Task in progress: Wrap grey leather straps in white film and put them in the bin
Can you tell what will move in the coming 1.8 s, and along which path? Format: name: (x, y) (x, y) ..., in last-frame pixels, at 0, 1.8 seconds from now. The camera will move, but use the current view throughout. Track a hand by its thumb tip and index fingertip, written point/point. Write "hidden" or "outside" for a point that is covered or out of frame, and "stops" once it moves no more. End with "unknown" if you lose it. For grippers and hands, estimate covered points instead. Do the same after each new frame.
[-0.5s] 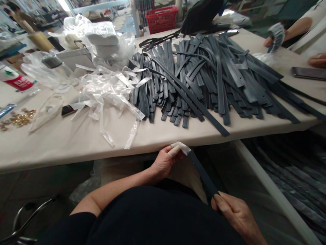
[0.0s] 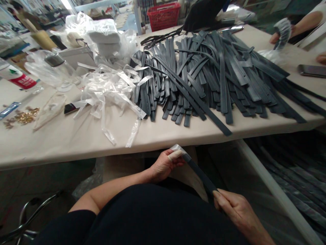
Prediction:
grey leather strap: (206, 180) (133, 168)
white film sleeve: (182, 152) (98, 166)
left hand: (183, 151)/(183, 153) (106, 165)/(109, 166)
right hand: (213, 191)/(223, 211) (139, 172)/(155, 173)

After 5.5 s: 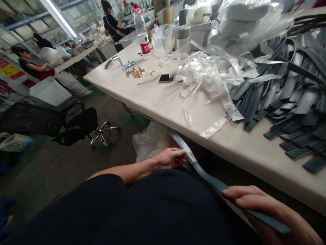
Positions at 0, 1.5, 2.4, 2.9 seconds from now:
grey leather strap: (204, 174) (180, 154) (249, 179) (250, 181)
white film sleeve: (183, 146) (171, 147) (240, 176) (237, 177)
left hand: (187, 150)/(185, 154) (133, 115)/(136, 110) (227, 173)/(222, 180) (271, 190)/(260, 193)
right hand: (248, 214)/(238, 206) (224, 171)/(214, 177) outside outside

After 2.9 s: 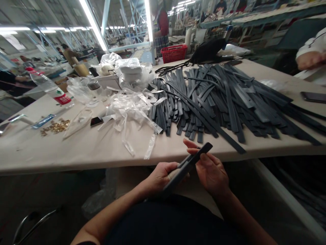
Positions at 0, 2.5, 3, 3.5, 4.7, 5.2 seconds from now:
grey leather strap: hidden hidden hidden hidden (198, 142) (212, 159)

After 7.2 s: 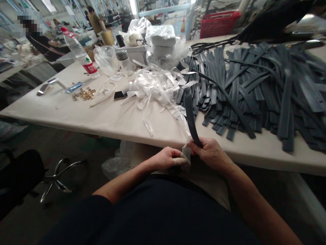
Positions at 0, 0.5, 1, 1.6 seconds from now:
grey leather strap: (193, 128) (255, 148) (218, 175) (215, 174)
white film sleeve: (186, 150) (190, 142) (198, 136) (198, 140)
left hand: (191, 162)/(188, 167) (194, 141)/(193, 147) (204, 136)/(201, 140) (207, 142)/(202, 144)
right hand: (188, 143)/(193, 152) (245, 153)/(223, 152) (221, 190)/(215, 201) (219, 183)/(211, 194)

